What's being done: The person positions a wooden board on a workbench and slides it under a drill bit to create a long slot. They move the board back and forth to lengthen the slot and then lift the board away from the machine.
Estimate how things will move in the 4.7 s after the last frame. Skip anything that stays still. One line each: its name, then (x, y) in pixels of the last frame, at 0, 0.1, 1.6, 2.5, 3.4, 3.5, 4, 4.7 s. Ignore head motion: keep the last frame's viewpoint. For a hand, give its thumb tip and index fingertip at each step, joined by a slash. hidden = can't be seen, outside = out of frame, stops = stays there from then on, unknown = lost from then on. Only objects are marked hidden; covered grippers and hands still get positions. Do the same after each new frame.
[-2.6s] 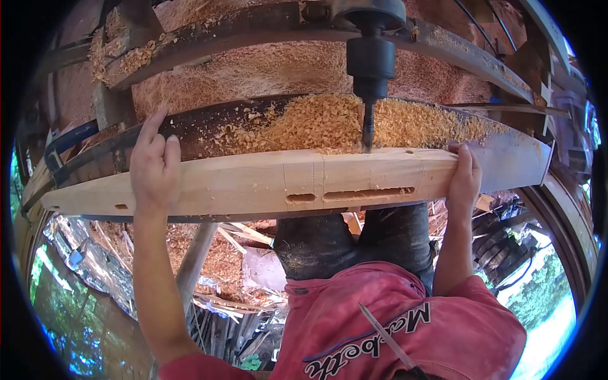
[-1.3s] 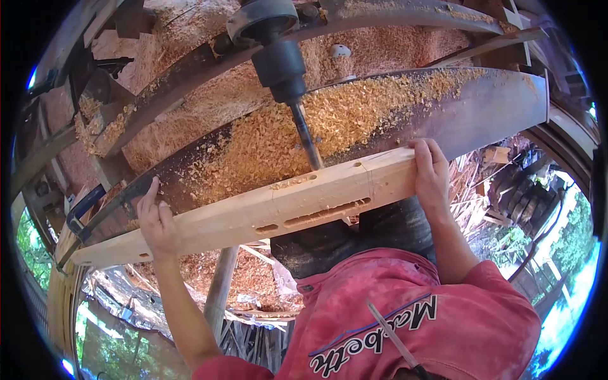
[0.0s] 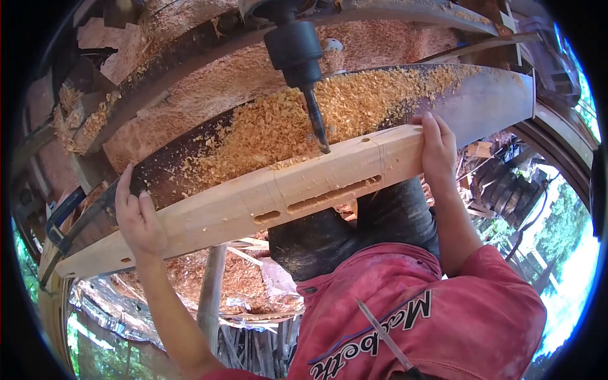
long slotted wooden board: (257, 199) (257, 199) (251, 189) (252, 208) (249, 201) (248, 200) (245, 193) (252, 209)
left hand: (138, 193)/(137, 180) (138, 193)/(133, 169) (150, 190)/(152, 186) (170, 210)/(176, 213) (161, 195)/(158, 191) (159, 193)/(157, 188) (155, 183)/(155, 187) (172, 199)/(171, 212)
right hand: (428, 114)/(412, 121) (427, 113)/(413, 120) (426, 100)/(413, 103) (423, 129)/(408, 132) (422, 112)/(405, 118) (422, 110)/(406, 115) (420, 101)/(405, 106) (420, 129)/(407, 131)

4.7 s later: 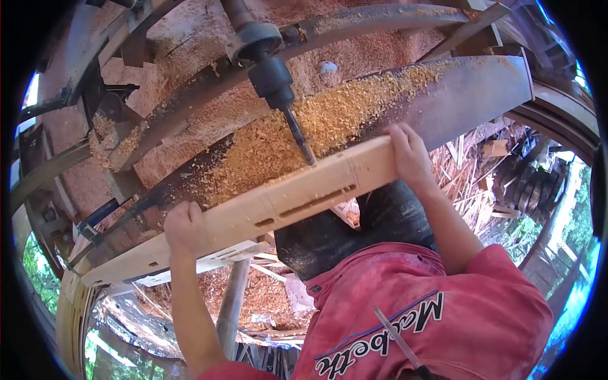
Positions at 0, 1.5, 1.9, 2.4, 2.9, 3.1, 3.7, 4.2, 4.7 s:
long slotted wooden board: (255, 209) (246, 205) (245, 202) (243, 196) (239, 196) (244, 206) (254, 233) stops
left hand: (191, 203)/(191, 215) (179, 198)/(178, 202) (175, 195)/(173, 197) (175, 191)/(174, 196) (172, 191)/(174, 196) (185, 199)/(185, 207) (282, 189)/(294, 183) (265, 155)/(274, 151) (225, 130)/(229, 121)
right hand: (393, 125)/(386, 131) (387, 118)/(377, 127) (386, 112)/(377, 120) (382, 104)/(375, 114) (383, 100)/(376, 108) (388, 120)/(382, 122) (358, 154)/(341, 159) (346, 131)/(321, 133) (337, 100)/(314, 91)

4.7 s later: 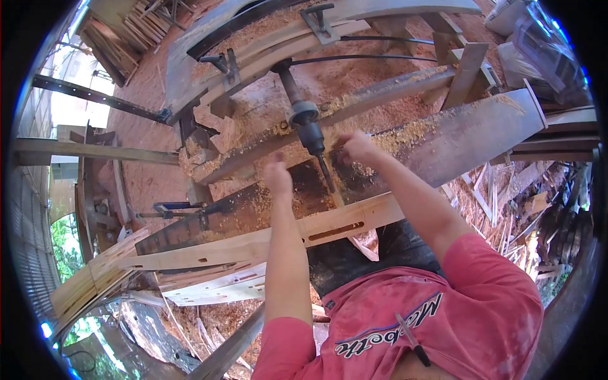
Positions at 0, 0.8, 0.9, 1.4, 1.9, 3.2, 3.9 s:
long slotted wooden board: (261, 244) (290, 237) (291, 238) (288, 235) (287, 231) (284, 218) (280, 213)
left hand: (281, 166)/(284, 162) (240, 214)/(245, 220) (247, 217)/(249, 226) (241, 213)/(246, 223) (240, 210)/(243, 221) (236, 199)/(236, 204) (236, 201)/(238, 210)
right hand: (351, 150)/(338, 146) (404, 180)/(398, 175) (395, 187)/(392, 184) (381, 176)/(382, 180) (378, 169)/(380, 177) (376, 155)/(375, 163) (375, 153)/(376, 162)

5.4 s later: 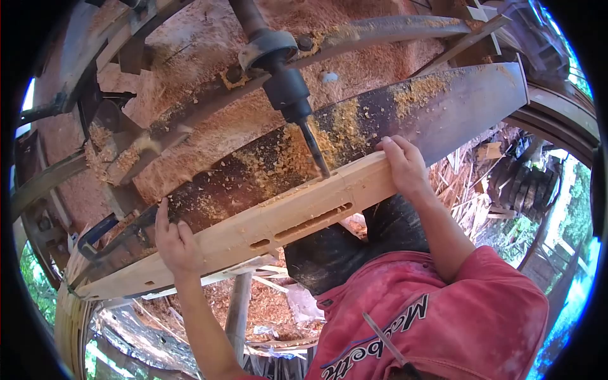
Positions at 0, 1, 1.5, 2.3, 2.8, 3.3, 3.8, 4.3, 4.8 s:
long slotted wooden board: (251, 230) (246, 222) (242, 217) (256, 238) (250, 229) (253, 236) (244, 219) (241, 220) (251, 232)
left hand: (178, 222)/(181, 223) (172, 213)/(171, 210) (171, 209)/(172, 211) (193, 238)/(197, 241) (185, 229)/(190, 236) (187, 230)/(190, 238) (180, 223)/(184, 230) (178, 224)/(183, 230) (185, 226)/(188, 233)
right hand: (386, 140)/(381, 149) (381, 126)/(374, 134) (379, 120)/(371, 129) (394, 159)/(385, 160) (388, 142)/(379, 147) (389, 150)/(381, 152) (383, 136)/(375, 140) (380, 137)/(373, 139) (390, 145)/(382, 148)

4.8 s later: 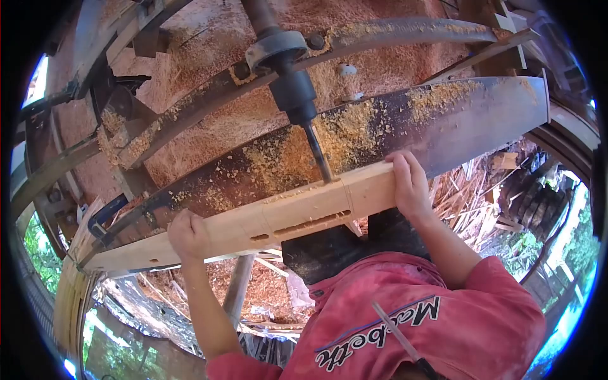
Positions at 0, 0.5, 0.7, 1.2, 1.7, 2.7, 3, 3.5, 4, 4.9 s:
long slotted wooden board: (251, 225) (253, 221) (249, 207) (246, 211) (253, 218) (248, 212) (246, 212) (246, 215) (248, 216) (246, 209)
left hand: (190, 212)/(193, 218) (193, 212)/(195, 219) (187, 201)/(191, 208) (187, 208)/(191, 213) (193, 209)/(195, 215) (132, 243)/(135, 248) (128, 234)/(135, 238) (131, 235)/(138, 235) (131, 237)/(137, 238) (131, 238)/(139, 240)
right hand: (396, 153)/(389, 154) (400, 151)/(391, 154) (397, 130)/(387, 135) (392, 140)/(385, 143) (402, 147)/(393, 149) (395, 141)/(386, 145) (390, 142)/(385, 147) (388, 143)/(385, 147) (390, 144)/(384, 149) (390, 129)/(382, 137)

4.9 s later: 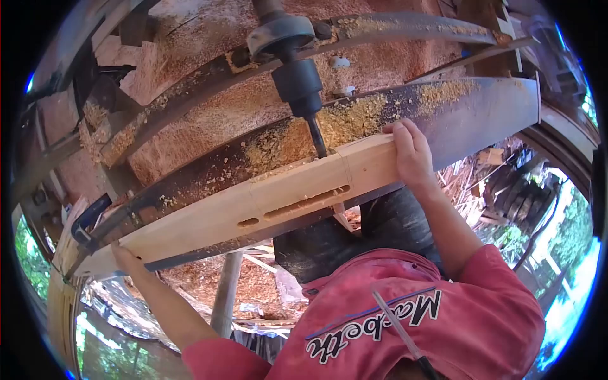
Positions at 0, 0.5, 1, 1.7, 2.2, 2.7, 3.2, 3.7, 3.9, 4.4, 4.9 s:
long slotted wooden board: (240, 208) (241, 213) (235, 215) (242, 207) (242, 206) (243, 206) (253, 217) (252, 212) (251, 207) (253, 214) (246, 206)
right hand: (395, 126)/(385, 133) (395, 137)/(388, 143) (390, 140)/(381, 145) (395, 125)/(387, 131) (397, 126)/(388, 133) (401, 125)/(392, 130) (408, 141)/(397, 146) (409, 134)/(399, 137) (411, 134)/(401, 138) (409, 140)/(399, 142) (401, 126)/(390, 133)

